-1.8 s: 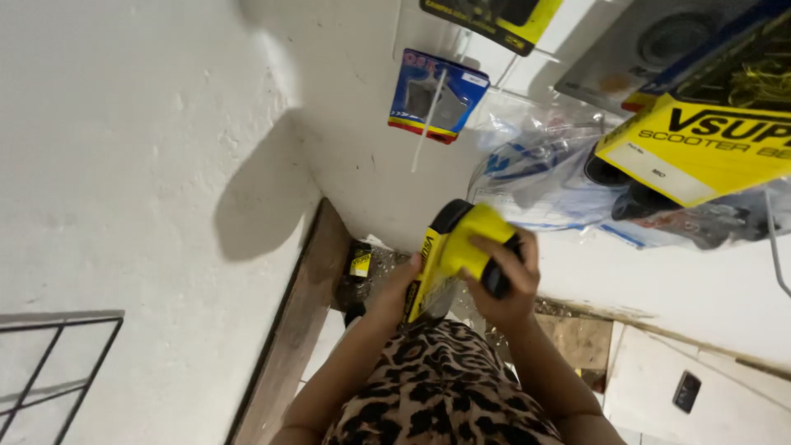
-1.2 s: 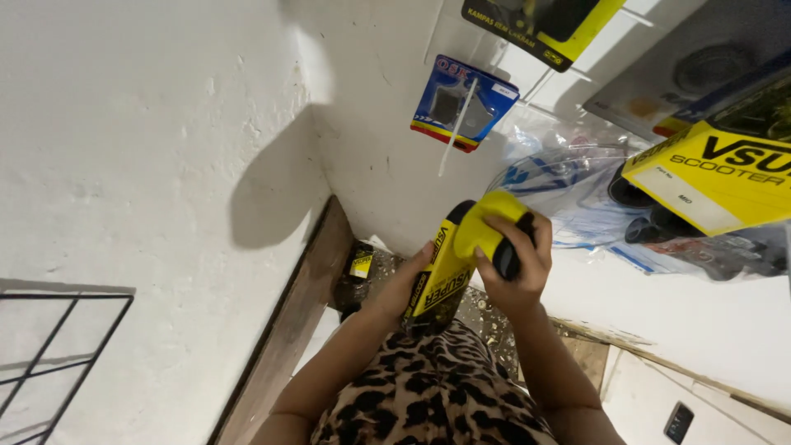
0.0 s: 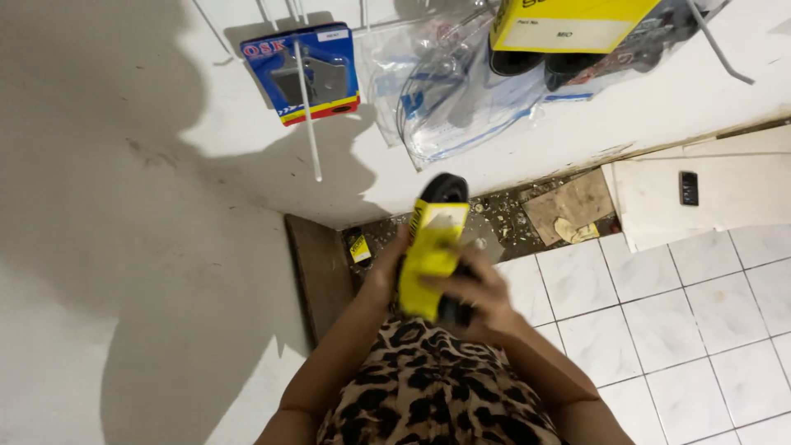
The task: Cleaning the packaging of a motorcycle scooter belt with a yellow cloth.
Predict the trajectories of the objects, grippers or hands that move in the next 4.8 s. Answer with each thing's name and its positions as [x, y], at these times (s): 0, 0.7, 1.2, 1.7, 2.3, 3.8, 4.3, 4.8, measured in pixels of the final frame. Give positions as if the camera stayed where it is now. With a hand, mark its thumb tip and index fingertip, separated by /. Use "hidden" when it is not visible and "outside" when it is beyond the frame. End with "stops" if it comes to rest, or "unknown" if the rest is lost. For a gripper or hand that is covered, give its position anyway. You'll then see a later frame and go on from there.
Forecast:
scooter belt in yellow and black sleeve: [433, 240] [458, 259] [421, 236] [397, 234] [372, 225] [459, 228] [471, 243] [454, 218]
yellow cloth with black edging: [435, 277] [525, 197] [471, 237] [445, 247] [419, 273] [543, 288] [550, 196] [544, 234]
left hand: [403, 232]/[425, 232] [429, 262]/[445, 243] [384, 235]/[419, 223] [366, 217]/[402, 206] [324, 220]/[364, 201] [458, 228]/[407, 207] [461, 255]/[429, 223] [434, 244]/[435, 222]
right hand: [428, 314]/[422, 277] [515, 209]/[524, 188] [458, 256]/[466, 228] [423, 263]/[435, 236] [410, 302]/[403, 276] [556, 327]/[530, 303] [541, 219]/[545, 194] [537, 258]/[534, 236]

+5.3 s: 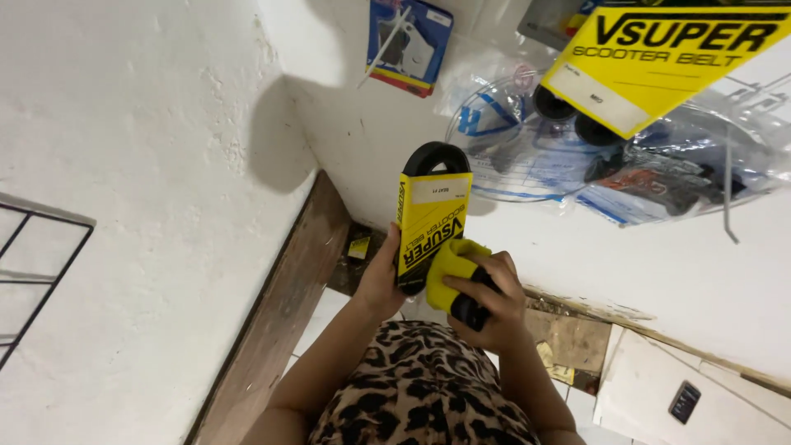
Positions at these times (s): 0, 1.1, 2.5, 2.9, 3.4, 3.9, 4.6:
scooter belt in yellow and black sleeve: [430, 222] [442, 242] [396, 206] [378, 187] [391, 191] [397, 195] [417, 228]
yellow cloth with black edging: [459, 279] [500, 231] [444, 179] [431, 150] [441, 162] [461, 185] [447, 245]
left hand: [388, 223]/[432, 225] [424, 244]/[442, 246] [363, 205]/[392, 208] [343, 185]/[372, 186] [349, 195]/[375, 194] [361, 198]/[392, 202] [389, 224]/[392, 234]
right hand: [447, 298]/[441, 277] [478, 249]/[488, 226] [424, 194]/[436, 174] [408, 162]/[425, 143] [420, 172]/[440, 155] [441, 197]/[462, 181] [432, 257]/[436, 238]

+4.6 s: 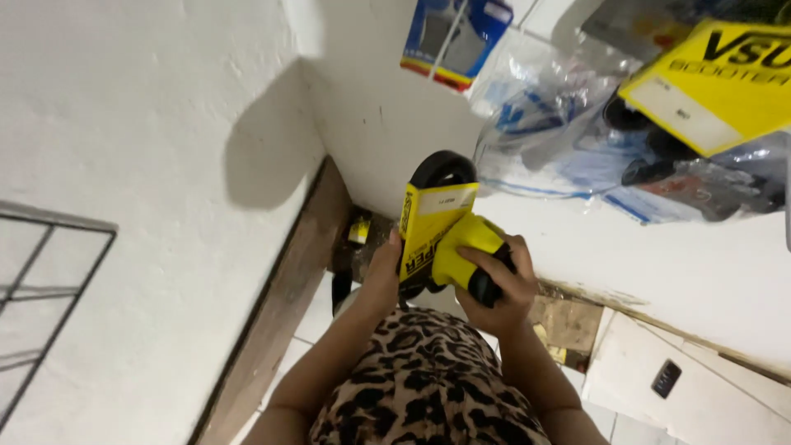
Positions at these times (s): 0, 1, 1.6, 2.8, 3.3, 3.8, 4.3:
scooter belt in yellow and black sleeve: [431, 227] [438, 238] [446, 248] [434, 255] [431, 256] [429, 226] [423, 206]
yellow cloth with black edging: [471, 256] [468, 305] [506, 256] [495, 247] [487, 237] [427, 244] [386, 255]
left hand: [405, 224]/[402, 230] [393, 236]/[428, 237] [409, 237]/[441, 242] [408, 250]/[433, 257] [413, 262]/[423, 246] [398, 234]/[418, 230] [385, 204]/[411, 226]
right hand: [454, 266]/[459, 248] [459, 339]/[456, 312] [486, 276]/[491, 247] [475, 276]/[517, 232] [473, 257]/[510, 216] [425, 249]/[445, 225] [363, 274]/[384, 250]

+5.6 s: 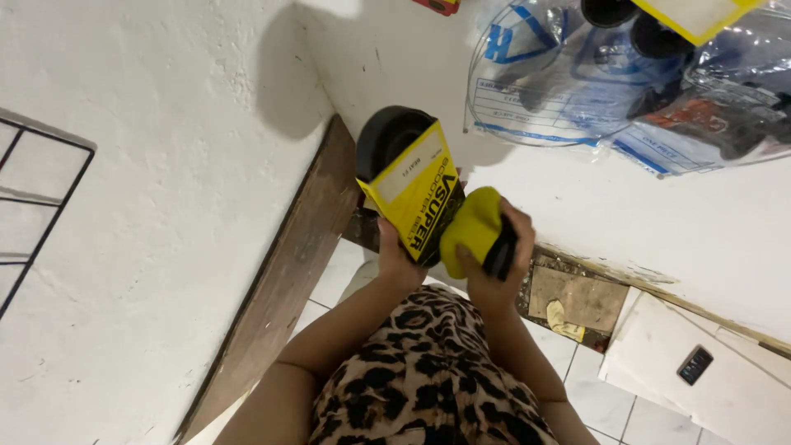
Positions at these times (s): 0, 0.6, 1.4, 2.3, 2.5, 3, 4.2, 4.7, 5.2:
scooter belt in yellow and black sleeve: [413, 189] [396, 194] [381, 172] [394, 150] [366, 137] [324, 125] [319, 131] [342, 113] [335, 124]
yellow cloth with black edging: [477, 232] [446, 288] [415, 258] [510, 140] [461, 141] [348, 113] [443, 121] [357, 120] [353, 118]
left hand: [364, 195]/[425, 186] [353, 228]/[408, 199] [343, 207]/[395, 172] [352, 168]/[384, 165] [334, 158]/[361, 151] [322, 154]/[343, 151] [322, 135]/[319, 137] [338, 120]/[348, 148] [339, 133]/[361, 154]
right hand: [458, 240]/[504, 210] [424, 295]/[467, 256] [407, 296]/[427, 233] [508, 152]/[560, 147] [498, 152]/[479, 138] [368, 125]/[388, 86] [455, 132]/[458, 118] [309, 202]/[333, 130] [307, 194]/[332, 124]

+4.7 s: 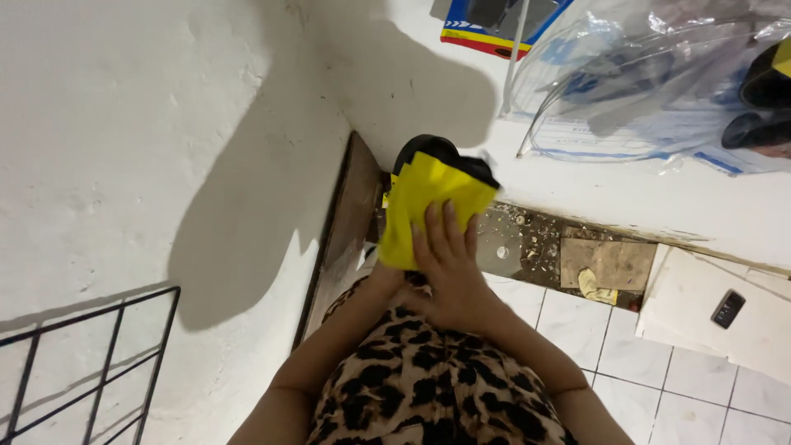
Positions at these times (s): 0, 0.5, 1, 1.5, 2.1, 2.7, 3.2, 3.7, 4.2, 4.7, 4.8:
scooter belt in yellow and black sleeve: [405, 185] [395, 193] [401, 213] [412, 223] [412, 230] [417, 229] [388, 225] [387, 218] [381, 214] [423, 219] [438, 226]
yellow cloth with black edging: [435, 206] [438, 214] [436, 214] [504, 238] [475, 245] [464, 284] [451, 267] [453, 256] [454, 248] [529, 240] [596, 243]
left hand: [414, 207]/[407, 211] [409, 212]/[418, 213] [404, 221]/[425, 218] [388, 226]/[418, 224] [440, 278]/[439, 249] [417, 263]/[421, 246] [407, 246]/[425, 216] [410, 251]/[432, 214] [405, 254]/[410, 203] [430, 251]/[426, 233] [434, 251]/[431, 241]
right hand: [392, 295]/[413, 223] [399, 298]/[416, 222] [411, 270]/[432, 209] [558, 229]/[536, 208] [510, 259]/[507, 229] [495, 282]/[501, 302] [524, 259]/[513, 240] [481, 269]/[481, 232] [490, 255]/[482, 229] [581, 230]/[560, 217] [636, 250]/[630, 219]

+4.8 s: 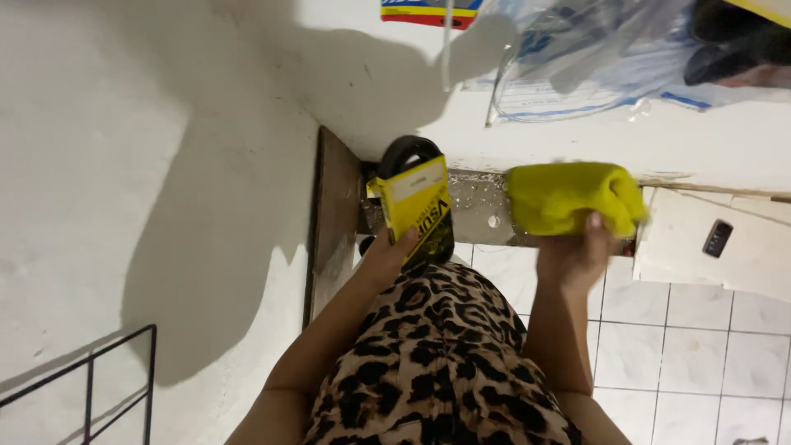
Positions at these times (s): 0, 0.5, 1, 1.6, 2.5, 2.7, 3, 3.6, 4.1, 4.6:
scooter belt in yellow and black sleeve: [417, 205] [458, 186] [481, 201] [491, 211] [496, 214] [492, 203] [503, 208] [436, 214] [420, 230] [479, 266]
yellow cloth with black edging: [573, 199] [477, 217] [515, 229] [541, 255] [596, 253] [590, 243] [523, 257] [419, 284] [450, 253] [524, 253]
left hand: [415, 231]/[414, 221] [453, 237]/[456, 218] [467, 228]/[480, 223] [469, 239]/[485, 238] [462, 248]/[466, 211] [455, 228]/[474, 216] [462, 211]/[501, 209] [387, 213]/[428, 232] [406, 246]/[440, 233] [473, 265]/[496, 268]
right hand: [613, 200]/[606, 168] [441, 279]/[460, 217] [465, 291]/[523, 194] [506, 305]/[522, 251] [627, 299]/[560, 241] [542, 277]/[634, 203] [495, 284]/[531, 230] [405, 315]/[386, 300] [443, 283]/[422, 262] [513, 274]/[500, 252]

